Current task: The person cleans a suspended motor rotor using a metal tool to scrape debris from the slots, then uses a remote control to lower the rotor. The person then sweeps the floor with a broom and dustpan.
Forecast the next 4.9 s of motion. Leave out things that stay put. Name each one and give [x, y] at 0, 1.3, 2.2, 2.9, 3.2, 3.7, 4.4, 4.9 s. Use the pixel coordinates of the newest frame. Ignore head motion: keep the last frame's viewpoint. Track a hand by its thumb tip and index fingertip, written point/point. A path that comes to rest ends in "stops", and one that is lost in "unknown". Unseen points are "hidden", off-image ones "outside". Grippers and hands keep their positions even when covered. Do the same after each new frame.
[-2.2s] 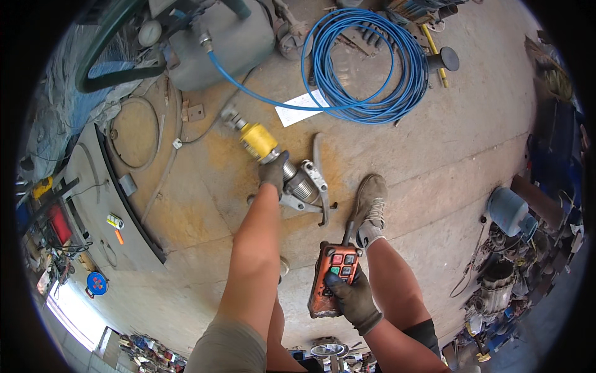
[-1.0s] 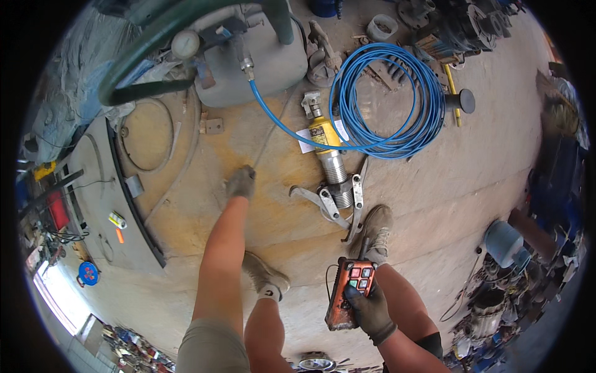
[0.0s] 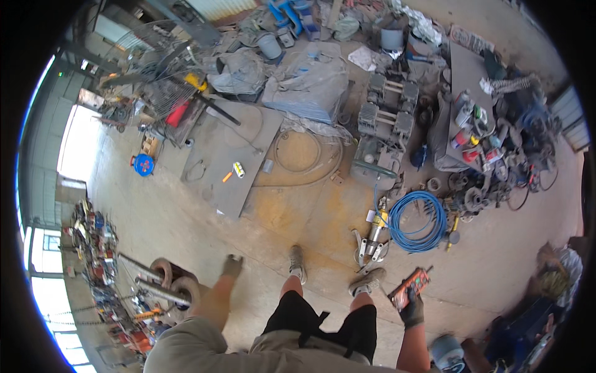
orange crane remote control: [409, 288] [416, 247] [380, 299] [366, 357] [363, 368] outside [338, 350] [334, 350]
rust-red rotor with steel shaft: [170, 274] [181, 267] [184, 254] [174, 253] [177, 248] [178, 250] [171, 262] [172, 257]
dark gray rotor with steel shaft: [191, 294] [205, 299] [206, 291] [187, 299] [191, 297] [190, 299] [179, 309] [177, 303]
steel lifting chain sling: hidden [99, 302] [104, 283] [88, 253] [90, 240] [89, 240] [73, 246] [76, 249]
right hand: [415, 289]/[408, 280] [419, 249]/[412, 237] [382, 302]/[382, 289] [379, 357]/[372, 345] [377, 369]/[371, 357] outside/[358, 372] [356, 351]/[346, 338] [350, 350]/[344, 337]

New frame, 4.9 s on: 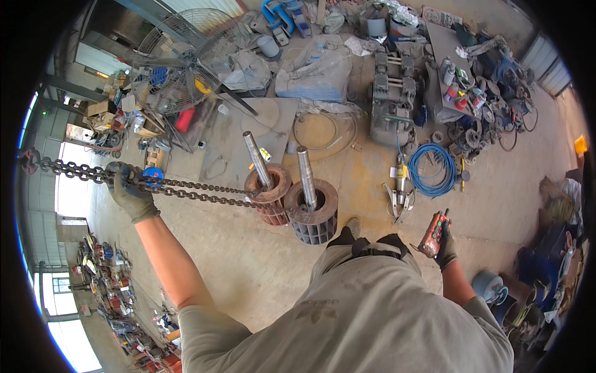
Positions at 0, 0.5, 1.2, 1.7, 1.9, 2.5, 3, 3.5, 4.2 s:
orange crane remote control: [433, 234] [433, 244] [441, 250] [436, 243] [432, 240] [427, 227] [432, 238] [424, 233] [428, 254]
rust-red rotor with steel shaft: [270, 194] [272, 188] [272, 180] [270, 186] [271, 190] [274, 197] [285, 183] [287, 179] [293, 173]
dark gray rotor with steel shaft: [312, 212] [311, 206] [310, 201] [307, 208] [308, 213] [310, 217] [320, 202] [322, 195] [327, 188]
steel lifting chain sling: [149, 184] [159, 177] [166, 173] [160, 184] [159, 185] [158, 196] [188, 150] [203, 137] [232, 116]
crane hook with yellow pulley block: hidden hidden hidden hidden hidden hidden hidden [62, 97] [98, 75]
left hand: [121, 167]/[118, 167] [135, 162]/[131, 162] [145, 158]/[142, 160] [133, 167]/[131, 172] [131, 170]/[128, 172] [155, 186]/[151, 186] [186, 138]/[176, 133] [213, 128]/[208, 127] [242, 109]/[237, 108]
right hand: [446, 222]/[435, 220] [446, 232]/[437, 229] [460, 239]/[446, 236] [449, 230]/[438, 228] [446, 229]/[435, 230] [438, 213]/[428, 216] [446, 226]/[435, 227] [436, 220]/[426, 222] [441, 243]/[431, 243]

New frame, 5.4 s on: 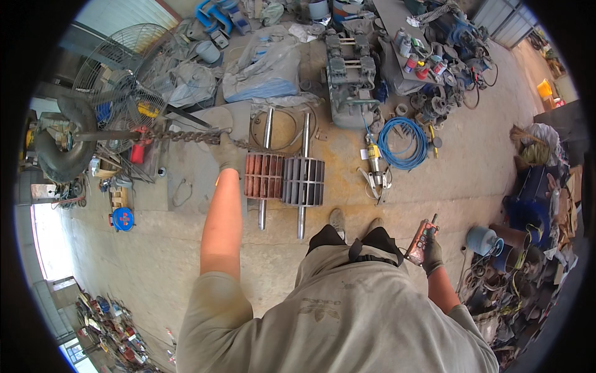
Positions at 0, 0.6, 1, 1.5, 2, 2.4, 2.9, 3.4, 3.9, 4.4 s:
orange crane remote control: [422, 242] [430, 249] [436, 249] [439, 231] [416, 176] [422, 188] [424, 180] [428, 174] [424, 156] [388, 186]
steel lifting chain sling: [210, 138] [199, 157] [198, 136] [204, 109] [207, 111] [205, 129] [217, 108] [228, 114] [254, 204] [279, 272]
crane hook with yellow pulley block: [61, 142] [61, 190] [62, 170] [63, 118] [67, 137] [66, 175] [82, 173] [85, 151] [74, 229] [104, 248]
left hand: [223, 131]/[217, 128] [219, 147]/[223, 144] [235, 137]/[226, 125] [228, 102]/[227, 98] [231, 101]/[233, 99] [236, 115]/[240, 112] [237, 89]/[245, 87] [273, 99]/[277, 107] [294, 189]/[303, 196] [308, 267]/[321, 269]
right hand: [434, 229]/[422, 230] [441, 236]/[430, 240] [446, 236]/[436, 238] [447, 216]/[438, 222] [424, 159]/[414, 167] [428, 171]/[419, 183] [430, 165]/[422, 171] [434, 164]/[422, 166] [428, 148]/[421, 147] [394, 184]/[386, 188]

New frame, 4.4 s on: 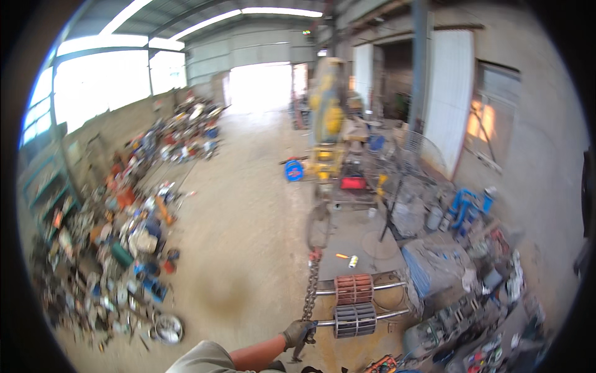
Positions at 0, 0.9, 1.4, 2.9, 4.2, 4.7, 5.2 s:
orange crane remote control: [384, 365] [314, 318] [271, 278] [244, 184] hidden hidden hidden
steel lifting chain sling: [310, 298] [265, 310] [216, 293] [230, 214] [189, 192] stops
crane hook with yellow pulley block: [324, 173] [283, 237] [226, 187] [240, 146] [170, 139] hidden hidden
left hand: [316, 319]/[314, 329] [259, 332]/[261, 336] [221, 304]/[226, 299] [219, 229]/[217, 229] [284, 323]/[290, 328] [259, 356]/[266, 356] [260, 362]/[268, 358]
right hand: [388, 367]/[381, 365] [290, 318]/[287, 320] [274, 273]/[270, 270] [248, 178]/[245, 177] [184, 210]/[184, 216] [215, 259]/[222, 260] [185, 293]/[189, 293]

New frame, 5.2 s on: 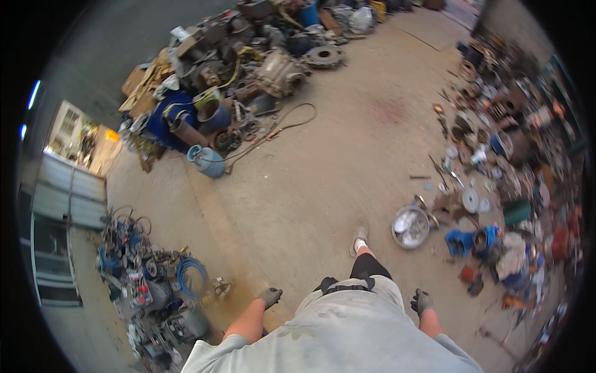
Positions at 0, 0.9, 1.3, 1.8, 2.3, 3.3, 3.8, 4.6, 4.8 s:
straw hand broom: hidden [143, 157] [143, 157] [143, 157] [143, 157] [143, 157] [143, 157] [141, 160] [126, 180]
left hand: [281, 290]/[280, 295] [277, 304]/[284, 308] [194, 236]/[200, 238] [150, 225]/[156, 229] [123, 202]/[125, 204] [93, 186]/[95, 185] [95, 167]/[99, 170] [116, 119]/[116, 113] [119, 116]/[120, 115]
right hand: [416, 289]/[413, 292] [299, 142]/[303, 141] [282, 162]/[297, 143] [147, 202]/[152, 198] [103, 212]/[110, 212] [91, 184]/[94, 185] [118, 155]/[126, 155] [136, 162]/[139, 163] [108, 192]/[111, 195]

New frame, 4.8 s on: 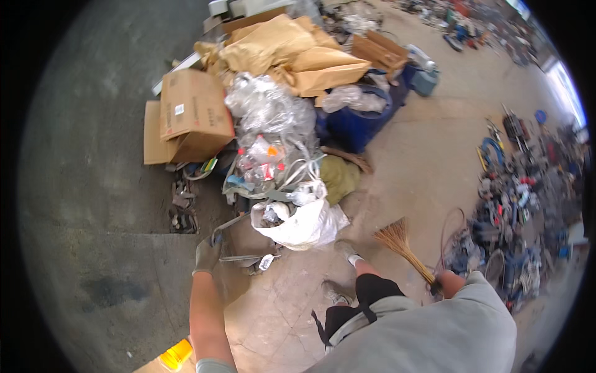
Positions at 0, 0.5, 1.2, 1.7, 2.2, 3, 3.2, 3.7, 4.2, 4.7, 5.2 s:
straw hand broom: [404, 248] [423, 294] [457, 222] [493, 166] [493, 136] [498, 104] [497, 94] [458, 43] [443, 22] [421, 13] [385, 5]
metal dustpan with loop handle: [244, 242] [250, 276] hidden hidden hidden hidden hidden [447, 53] [425, 29] [414, 24] [411, 36]
left hand: [219, 238]/[214, 242] [212, 273]/[216, 277] [403, 208]/[396, 213] [436, 142]/[430, 146] [442, 107]/[437, 111] [455, 75]/[454, 80] [450, 62]/[449, 67] [444, 35]/[444, 39] [423, 14]/[425, 19] [419, 15]/[420, 17] [421, 25]/[421, 28]
right hand: [433, 291]/[432, 288] [419, 329]/[424, 330] [454, 252]/[453, 254] [499, 192]/[498, 202] [501, 152]/[500, 161] [503, 107]/[504, 110] [499, 93]/[499, 96] [467, 50]/[468, 52] [449, 25]/[449, 27] [435, 17]/[435, 19] [397, 8]/[394, 8]

